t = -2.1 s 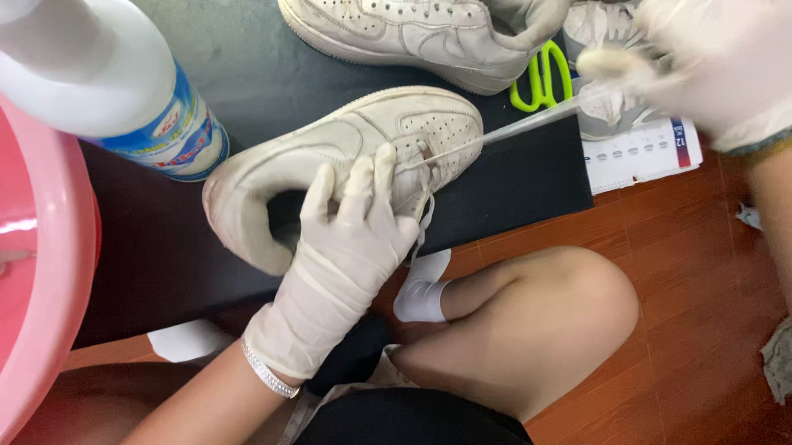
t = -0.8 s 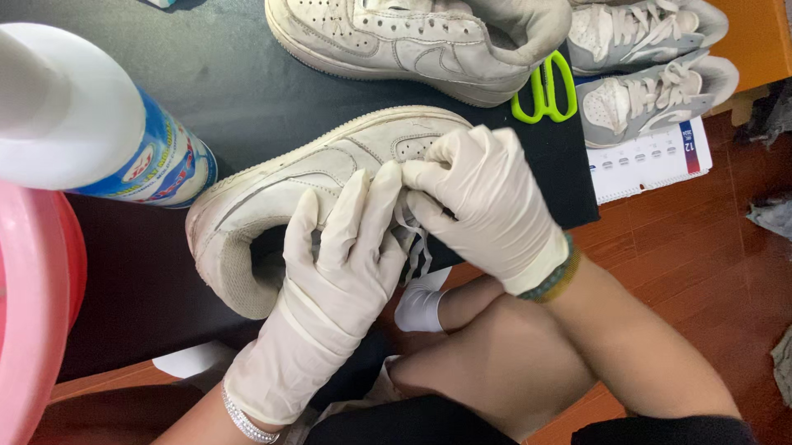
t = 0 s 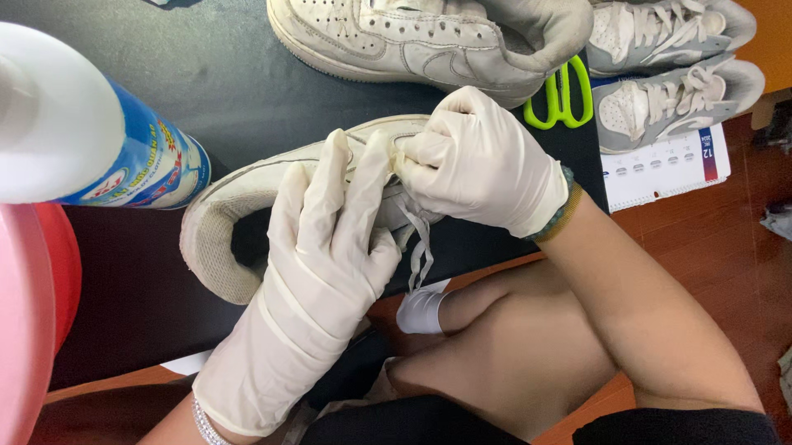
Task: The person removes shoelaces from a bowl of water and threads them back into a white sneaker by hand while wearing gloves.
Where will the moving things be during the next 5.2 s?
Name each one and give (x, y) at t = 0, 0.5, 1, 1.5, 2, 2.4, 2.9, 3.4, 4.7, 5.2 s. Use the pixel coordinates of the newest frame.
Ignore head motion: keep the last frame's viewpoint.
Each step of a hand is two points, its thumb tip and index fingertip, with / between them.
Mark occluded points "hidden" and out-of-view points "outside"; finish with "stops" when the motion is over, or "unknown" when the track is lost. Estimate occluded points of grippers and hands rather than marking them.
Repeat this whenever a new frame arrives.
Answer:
dirty white sneaker: (328, 198) (321, 196) (329, 203) (337, 206) (336, 204) (344, 207) (340, 225) (346, 229) (339, 232) (325, 231)
dirty white shoelace: (416, 222) (412, 219) (419, 190) (426, 197) (428, 192) (435, 192) (425, 204) (461, 209) (452, 204) (435, 185)
left hand: (375, 242)/(379, 216) (372, 242)/(372, 218) (370, 258)/(368, 247) (367, 261)/(369, 249) (366, 260)/(367, 254) (376, 265)/(412, 219) (362, 269)/(401, 234) (364, 285)/(403, 246) (361, 276)/(397, 238) (356, 279)/(377, 243)
right hand: (410, 181)/(399, 162) (410, 167)/(390, 158) (432, 170)/(456, 160) (435, 148)/(472, 134) (429, 172)/(471, 151) (485, 122)/(500, 161) (549, 92)/(468, 119) (533, 122)/(612, 7) (599, 205)/(542, 213) (410, 236)/(432, 215)

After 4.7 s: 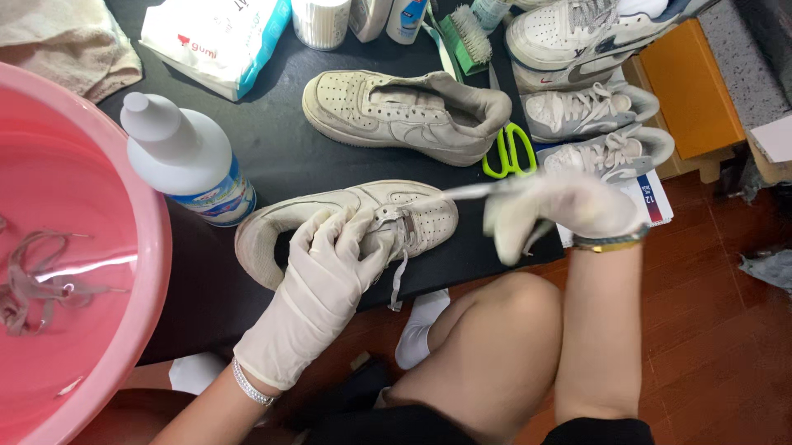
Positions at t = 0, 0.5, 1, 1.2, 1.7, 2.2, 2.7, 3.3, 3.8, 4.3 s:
dirty white sneaker: (344, 229) (334, 229) (330, 226) (327, 225) (325, 222) stops
dirty white shoelace: (421, 205) (413, 197) (413, 203) (407, 200) (418, 204) (400, 205) (400, 211) (401, 202) (418, 204) (470, 186)
left hand: (360, 262)/(385, 232) (357, 264)/(371, 236) (363, 263)/(371, 236) (363, 264)/(370, 238) stops
right hand: (513, 196)/(483, 208) (395, 234)/(410, 217) (388, 236)/(406, 223) (397, 242)/(390, 226) (401, 252)/(390, 239) (406, 237)/(399, 252) (426, 194)/(433, 212) (411, 147)/(416, 142) (484, 137)/(483, 131) (528, 138)/(521, 133)

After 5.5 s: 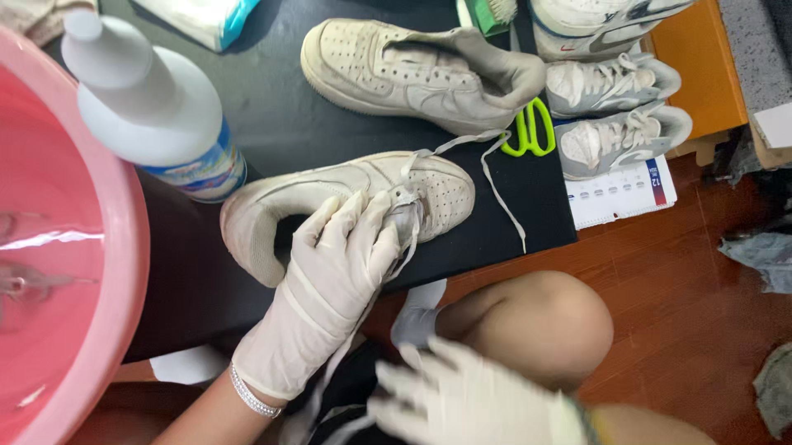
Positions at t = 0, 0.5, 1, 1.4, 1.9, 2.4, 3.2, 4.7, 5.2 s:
dirty white sneaker: (346, 213) (357, 209) (359, 221) (365, 215) (361, 216) (360, 214) (362, 215) (366, 225) (382, 212)
dirty white shoelace: (413, 210) (424, 191) (424, 195) (424, 191) (424, 187) (423, 182) (423, 174) (426, 212) (435, 205)
left hand: (380, 257)/(395, 219) (382, 263)/(403, 225) (394, 267)/(409, 226) (385, 263)/(405, 223) (387, 264)/(411, 217) (389, 270)/(414, 227) (390, 265)/(414, 226) (371, 191)/(367, 195) (360, 176)/(350, 182)
right hand: (427, 436)/(380, 400) (419, 223)/(431, 206) (413, 218)/(425, 215) (431, 240)/(423, 214) (421, 253)/(422, 200) (413, 249)/(419, 194) (407, 213)/(422, 212) (440, 245)/(452, 250) (449, 233)/(466, 247)

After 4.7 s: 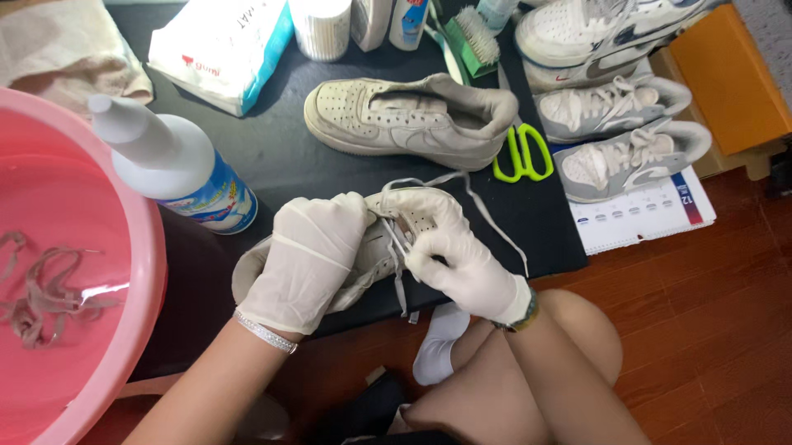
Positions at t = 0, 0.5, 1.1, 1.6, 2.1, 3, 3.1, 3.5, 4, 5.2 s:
dirty white sneaker: (349, 250) (358, 237) (355, 233) (356, 242) (364, 238) (356, 235) (355, 226) (331, 222) (324, 228) (313, 233)
dirty white shoelace: (396, 235) (395, 227) (398, 229) (399, 267) (424, 263) (394, 250) (400, 252) (389, 263) (391, 267) (385, 241)
left hand: (353, 219)/(348, 223) (336, 206)/(328, 211) (331, 204)/(327, 206) (350, 206)/(336, 211) (363, 205)/(357, 210) (343, 208)/(336, 182) (344, 213)/(334, 180) (323, 194)/(320, 196) (321, 196)/(316, 189) (345, 220)/(337, 194)
right hand: (410, 264)/(421, 268) (409, 252)/(428, 265) (447, 252)/(425, 270) (459, 350)/(446, 359) (504, 371)/(478, 369) (374, 212)/(395, 211) (383, 223)/(411, 227) (424, 350)/(451, 347) (489, 294)/(474, 268) (376, 212)/(384, 205)

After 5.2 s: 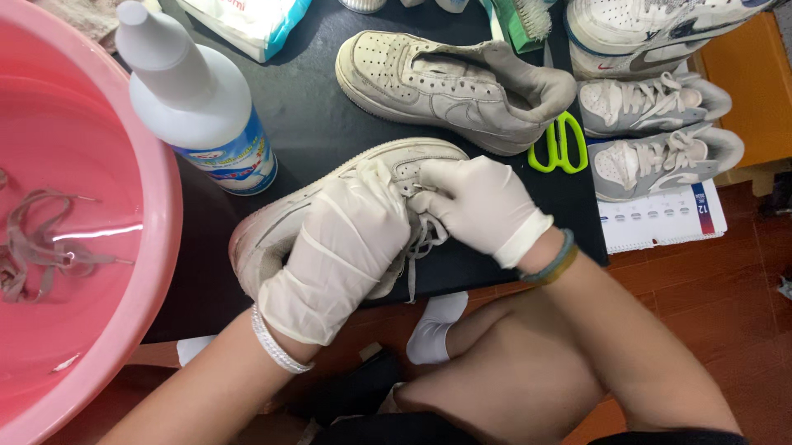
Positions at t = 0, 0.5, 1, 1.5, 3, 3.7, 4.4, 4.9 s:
dirty white sneaker: (346, 216) (353, 217) (349, 222) (327, 204) (337, 214) stops
dirty white shoelace: (421, 231) (477, 195) (630, 192) hidden (317, 278) (369, 318) (355, 303) (352, 309)
left hand: (381, 205)/(374, 176) (373, 212)/(364, 193) (378, 227)/(371, 201) (364, 176)/(358, 172) (303, 274)/(332, 287) (344, 329)/(354, 296) (349, 321)/(352, 306) (348, 324)/(353, 308)
right hand: (414, 199)/(423, 192) (606, 138)/(630, 160) (744, 211)/(773, 225) (761, 259)/outside (356, 248)/(348, 218) (384, 292)/(374, 298) (361, 303)/(336, 281) (358, 312)/(345, 293)

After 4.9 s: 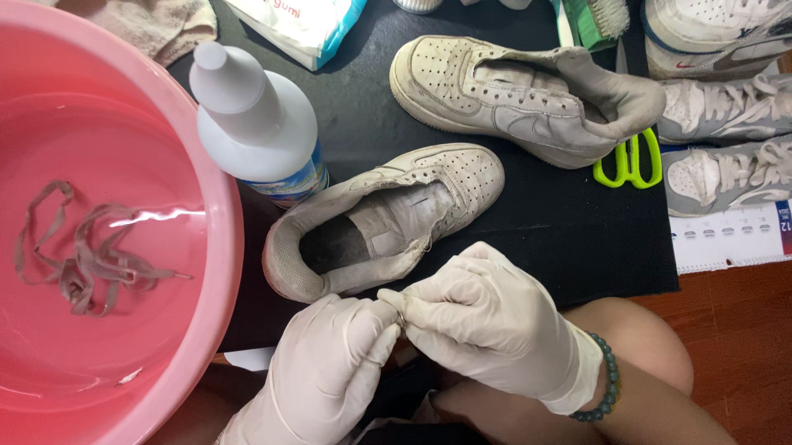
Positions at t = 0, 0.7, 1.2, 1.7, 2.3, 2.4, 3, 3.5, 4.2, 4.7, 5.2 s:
dirty white shoelace: (400, 321) (399, 317) (399, 350) (391, 367) (385, 398) (390, 400) (401, 384) (401, 396) (391, 384) (411, 374) (405, 353)
left hand: (393, 335)/(400, 320) (395, 336)/(396, 309) (423, 364)/(409, 307) (425, 373)/(409, 347) (439, 420)/(385, 395) (435, 438)/(382, 395) (425, 405)/(392, 388) (428, 413)/(396, 396) (393, 397)/(397, 387) (387, 343)/(372, 341) (380, 304)/(353, 333)
right hand: (405, 324)/(397, 307) (401, 321)/(406, 311) (399, 355)/(403, 330) (397, 362)/(416, 351) (394, 424)/(417, 396) (399, 422)/(420, 392) (420, 381)/(420, 365) (415, 408)/(428, 382) (418, 382)/(421, 372) (450, 385)/(453, 385) (468, 392)/(482, 390)

